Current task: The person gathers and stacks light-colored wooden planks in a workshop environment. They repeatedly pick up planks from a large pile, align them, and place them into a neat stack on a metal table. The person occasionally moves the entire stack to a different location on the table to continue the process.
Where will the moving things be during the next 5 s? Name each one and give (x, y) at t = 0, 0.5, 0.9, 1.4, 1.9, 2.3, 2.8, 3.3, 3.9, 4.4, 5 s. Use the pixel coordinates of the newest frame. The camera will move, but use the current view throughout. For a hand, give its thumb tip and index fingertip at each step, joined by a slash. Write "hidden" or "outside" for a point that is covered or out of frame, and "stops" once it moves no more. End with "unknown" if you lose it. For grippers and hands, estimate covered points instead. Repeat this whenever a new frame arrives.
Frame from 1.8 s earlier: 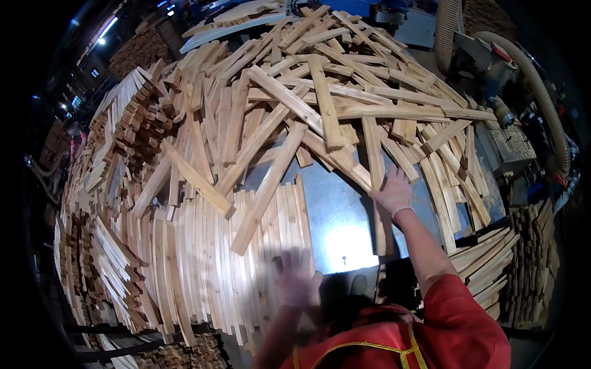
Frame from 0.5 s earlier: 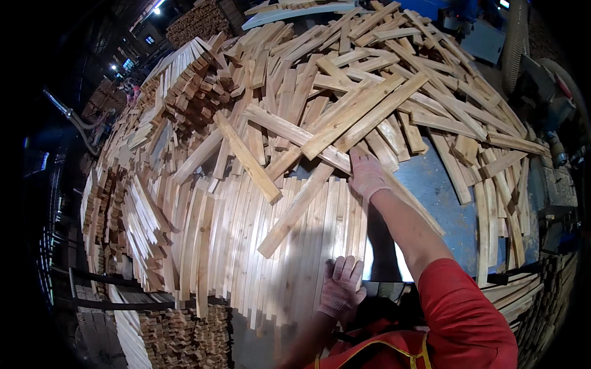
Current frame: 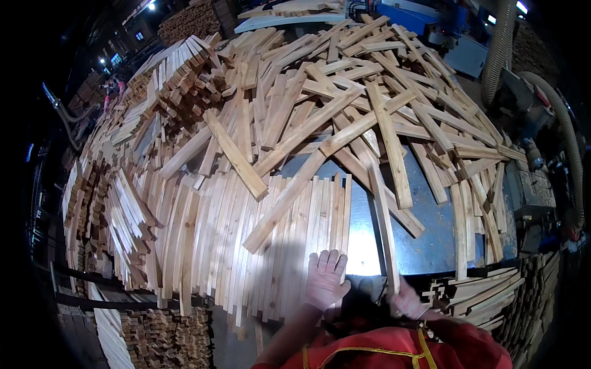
pale wooden plank: (383, 226) (350, 242) (350, 242) (350, 242) hidden hidden hidden hidden hidden hidden hidden
light wooden plank: (284, 201) (291, 192) (296, 214) (370, 248) (357, 237) (357, 237) (357, 237) hidden hidden hidden hidden
tan wooden plank: (379, 192) (379, 192) (374, 183) (381, 251) (364, 238) (364, 238) (364, 238) hidden hidden hidden hidden
yellowish wooden plank: (389, 143) (389, 143) (389, 143) (389, 143) (389, 143) (317, 170) (418, 237) (367, 255) hidden hidden hidden
bundle of aligned wooden planks: hidden hidden hidden hidden hidden hidden (335, 241) (339, 254) (365, 238) (372, 219) (363, 262)
left hand: (349, 282)/(343, 258) (283, 243)/(268, 226) (287, 274)/(280, 261) (366, 318)/(362, 312) (365, 276)/(351, 255) (362, 273)/(355, 251) (364, 276)/(355, 253) (295, 309)/(276, 296) (347, 283)/(339, 280) (361, 232)/(330, 225) (318, 258)/(312, 235)
right hand: (390, 294)/(395, 271) (375, 222)/(382, 202) (411, 217)/(417, 192) (386, 288)/(388, 283) (378, 259)/(375, 250) (370, 178)/(370, 159) (417, 278)/(419, 270) (365, 265)/(373, 247) (386, 219)/(393, 208) (395, 215)/(394, 201) (401, 253)/(394, 236)

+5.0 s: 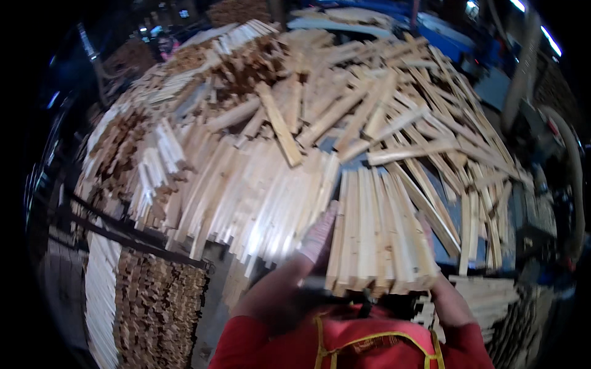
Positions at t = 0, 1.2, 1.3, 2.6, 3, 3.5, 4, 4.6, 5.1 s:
bundle of aligned wooden planks: (379, 231) (358, 213) (358, 213) (358, 213) (358, 213) (344, 225) (328, 222) (345, 218) (333, 249)
wide tan wooden plank: hidden (417, 230) (417, 232) (478, 340) (487, 304) hidden hidden hidden hidden
left hand: (337, 224)/(335, 204) (377, 273)/(372, 247) (379, 273)/(373, 247) (364, 249)/(367, 225) (367, 251)/(372, 227) (313, 280)/(304, 266) (272, 270)/(264, 265) (296, 233)/(283, 221) (300, 279)/(281, 257)
right hand: (412, 228)/(407, 216) (417, 250)/(422, 237) (416, 252)/(420, 239) (468, 341)/(470, 340) (478, 306)/(481, 307) (393, 253)/(400, 241) (388, 228)/(394, 222) (402, 226)/(405, 221) (404, 269)/(404, 257)

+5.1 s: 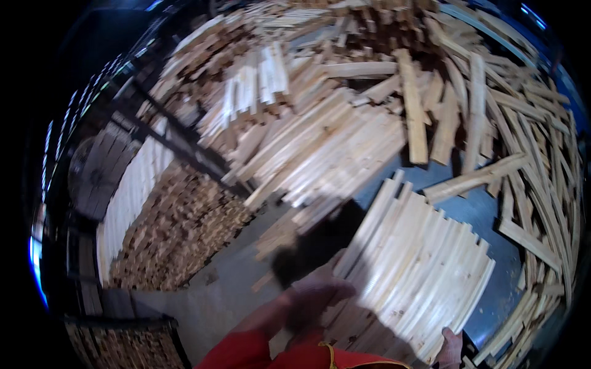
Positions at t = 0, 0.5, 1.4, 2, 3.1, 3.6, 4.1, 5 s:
bundle of aligned wooden planks: (406, 281) (297, 279) (110, 198) (129, 167) hidden hidden hidden hidden
brownish wooden plank: hidden hidden hidden hidden (430, 137) (448, 119) (552, 67) hidden
yellowish knotty wooden plank: hidden hidden hidden hidden (413, 97) (444, 93) (442, 101) (470, 91)
pale wooden plank: hidden hidden hidden hidden (456, 111) (456, 111) (456, 111) (489, 96)
light wooden plank: hidden hidden hidden hidden (494, 146) (494, 146) (494, 146) (515, 159)
left hand: (353, 292)/(346, 252) (242, 304)/(237, 256) (117, 256)/(113, 248) (129, 204)/(130, 205) (327, 235)/(340, 202) (392, 144)/(392, 112) (381, 132)/(379, 103) (485, 146)/(465, 135)
right hand: (445, 330)/(451, 315) (391, 336)/(394, 326) (146, 188)/(154, 169) (146, 160)/(150, 143) (328, 304)/(352, 293) (419, 202)/(446, 202) (529, 124)/(544, 128) (491, 164)/(489, 165)

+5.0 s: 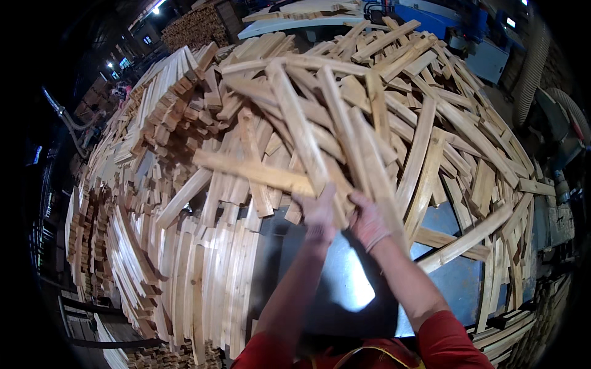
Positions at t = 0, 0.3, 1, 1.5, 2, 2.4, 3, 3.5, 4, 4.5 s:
yellowish knotty wooden plank: (254, 172) (254, 172) (254, 172) (254, 172) (254, 172) (254, 172) (254, 172) (276, 148) (385, 32) hidden
pale wooden plank: (300, 129) (341, 128) (276, 282) (254, 283) (255, 287) hidden hidden hidden hidden hidden
light wooden plank: (374, 171) (392, 110) (393, 234) (261, 283) (262, 293) hidden hidden hidden hidden hidden
tan wooden plank: hidden hidden (299, 193) (303, 188) (307, 184) (330, 239) (268, 288) (268, 288) hidden hidden
light wooden plank: hidden hidden (390, 172) (390, 172) (390, 172) (390, 172) (390, 172) (390, 172) (390, 172) (414, 177)
left hand: (331, 185)/(307, 183) (353, 168)/(344, 168) (279, 340)/(278, 338) (261, 321)/(247, 309) (263, 320)/(256, 307) (264, 320)/(257, 305) (272, 311)/(260, 293) (267, 314)/(262, 302) (266, 308)/(262, 303) (265, 310)/(256, 294)
right hand: (351, 194)/(351, 195) (401, 174)/(405, 164) (385, 280)/(381, 276) (262, 331)/(265, 323) (289, 212)/(303, 211) (335, 298)/(335, 291) (281, 300)/(273, 288) (340, 183)/(345, 170) (415, 89)/(418, 86) (397, 211)/(413, 195)

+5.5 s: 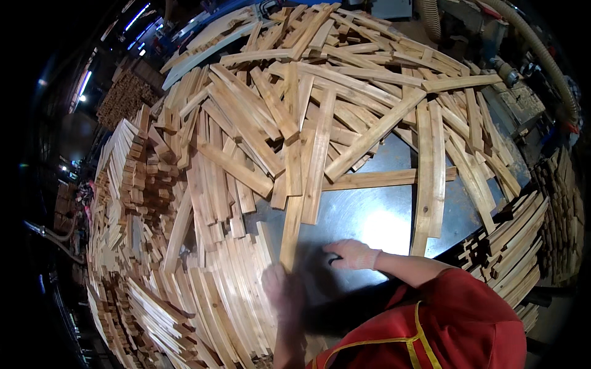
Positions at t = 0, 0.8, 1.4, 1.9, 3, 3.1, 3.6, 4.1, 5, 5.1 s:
light wooden plank: (292, 221) (302, 278) (280, 276) hidden hidden hidden hidden hidden hidden hidden
pale wooden plank: (374, 135) (365, 229) (288, 273) hidden hidden hidden hidden hidden hidden hidden
light wooden plank: (319, 155) (319, 155) (298, 147) (328, 186) (290, 262) hidden hidden hidden hidden hidden
tan wooden plank: hidden hidden (338, 155) (338, 155) (338, 155) (336, 147) (331, 142) (309, 278) (302, 269) hidden
yellowish wooden plank: hidden hidden hidden (421, 154) (421, 154) (421, 154) (421, 154) (421, 154) (414, 166) (415, 187)
left hand: (299, 278)/(280, 265) (329, 328)/(322, 315) (306, 301)/(287, 292) (303, 304)/(286, 293) (305, 288)/(290, 278) (308, 290)/(292, 277) (306, 286)/(292, 275) (317, 283)/(298, 269) (310, 284)/(301, 275) (309, 283)/(300, 273)
right hand: (336, 256)/(330, 237) (368, 258)/(370, 227) (296, 195)/(305, 163) (334, 216)/(321, 202) (380, 160)/(384, 142) (377, 167)/(382, 145) (363, 193)/(366, 162) (335, 313)/(325, 295) (435, 198)/(438, 168) (420, 210)/(428, 175)

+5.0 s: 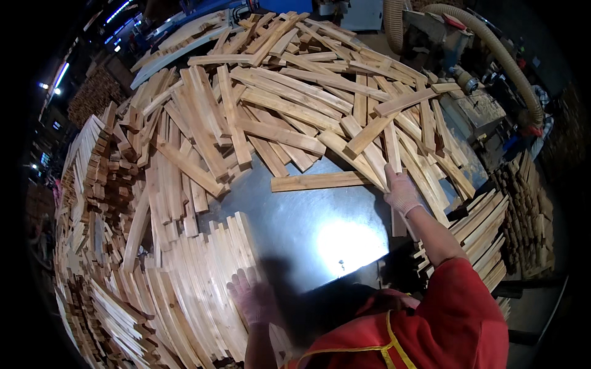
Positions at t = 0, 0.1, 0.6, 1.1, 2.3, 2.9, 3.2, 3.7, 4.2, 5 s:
yellowish wooden plank: (362, 166) (363, 186) (269, 274) hidden hidden hidden hidden hidden hidden hidden
light wooden plank: (371, 134) (371, 134) (371, 134) (384, 125) (335, 234) (335, 234) (335, 234) (318, 251) (285, 261) hidden
pale wooden plank: (395, 171) (395, 171) (395, 171) (395, 171) (395, 199) (415, 227) (302, 261) (279, 262) (279, 262) hidden
light wooden plank: hidden hidden hidden hidden hidden hidden (372, 171) (372, 171) (347, 147) (285, 241)
yellowish wooden plank: hidden hidden hidden hidden (302, 132) (302, 132) (302, 132) (302, 132) (302, 132) (290, 153)
left hand: (262, 282)/(253, 274) (261, 282)/(251, 272) (279, 280)/(261, 266) (272, 281)/(264, 273) (289, 281)/(268, 265) (292, 283)/(269, 264) (291, 279)/(270, 265) (297, 285)/(273, 270) (298, 278)/(280, 262) (306, 279)/(283, 262)
right hand: (386, 199)/(389, 170) (370, 210)/(379, 177) (302, 273)/(301, 267) (379, 123)/(378, 123) (390, 209)/(401, 181) (412, 229)/(418, 205) (306, 279)/(303, 257) (339, 272)/(337, 262) (376, 177)/(382, 164) (305, 182)/(307, 151)

